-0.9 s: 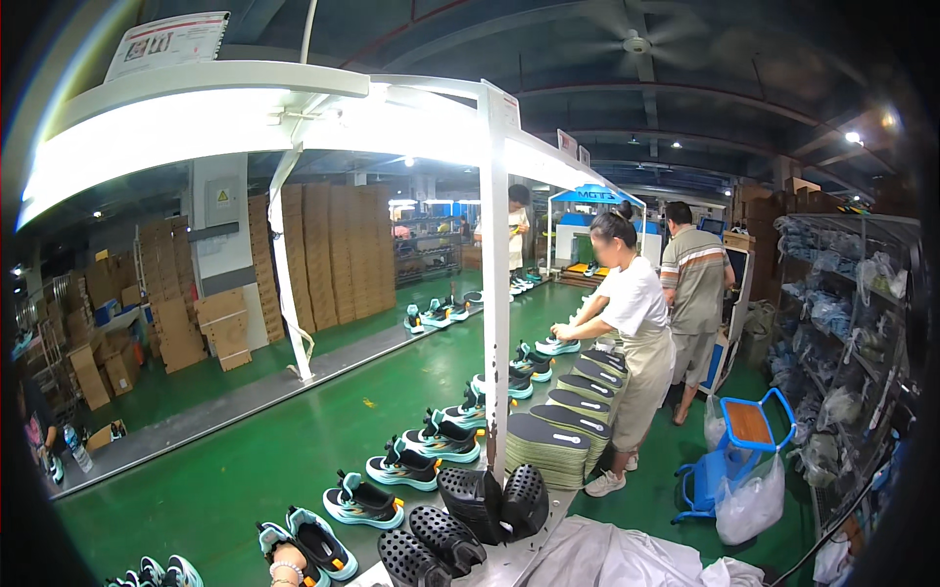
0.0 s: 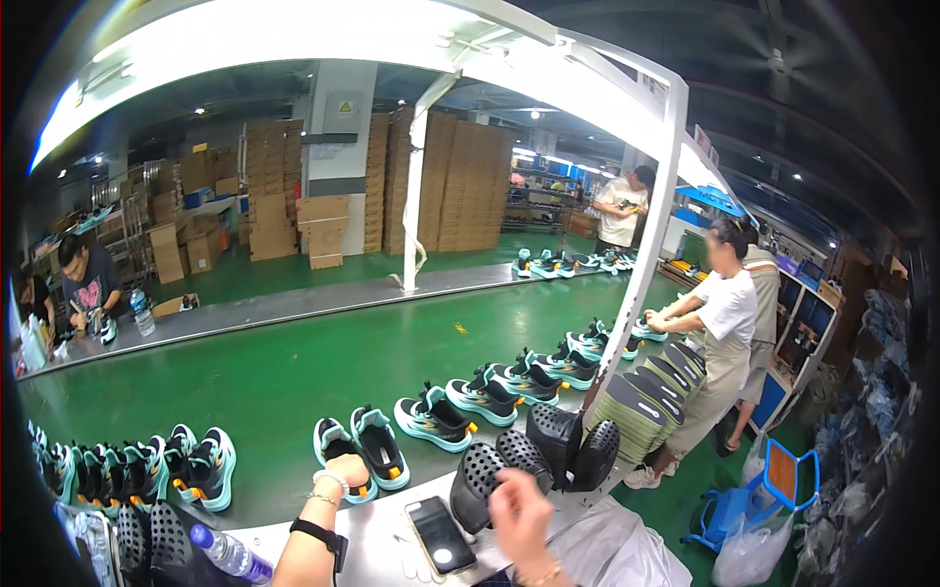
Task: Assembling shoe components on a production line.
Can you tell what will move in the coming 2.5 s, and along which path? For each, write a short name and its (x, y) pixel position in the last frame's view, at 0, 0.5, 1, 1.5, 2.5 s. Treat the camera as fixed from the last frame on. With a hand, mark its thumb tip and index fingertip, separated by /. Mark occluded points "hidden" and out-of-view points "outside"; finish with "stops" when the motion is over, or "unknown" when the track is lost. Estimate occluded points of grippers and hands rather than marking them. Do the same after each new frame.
black perforated shoe shaper: (480, 475) (490, 474) (339, 464) hidden hidden
black and turquoise sneaker: (342, 456) (336, 459) (329, 459) (330, 456) (318, 462)
left hand: (360, 473)/(355, 475) (360, 485)/(345, 473) (361, 494)/(345, 480) (363, 497)/(347, 488) (357, 452)/(359, 449)
right hand: (494, 493)/(498, 478) (491, 493)/(531, 486) (342, 460)/(371, 468) (333, 458)/(339, 460) (540, 470)/(550, 454)

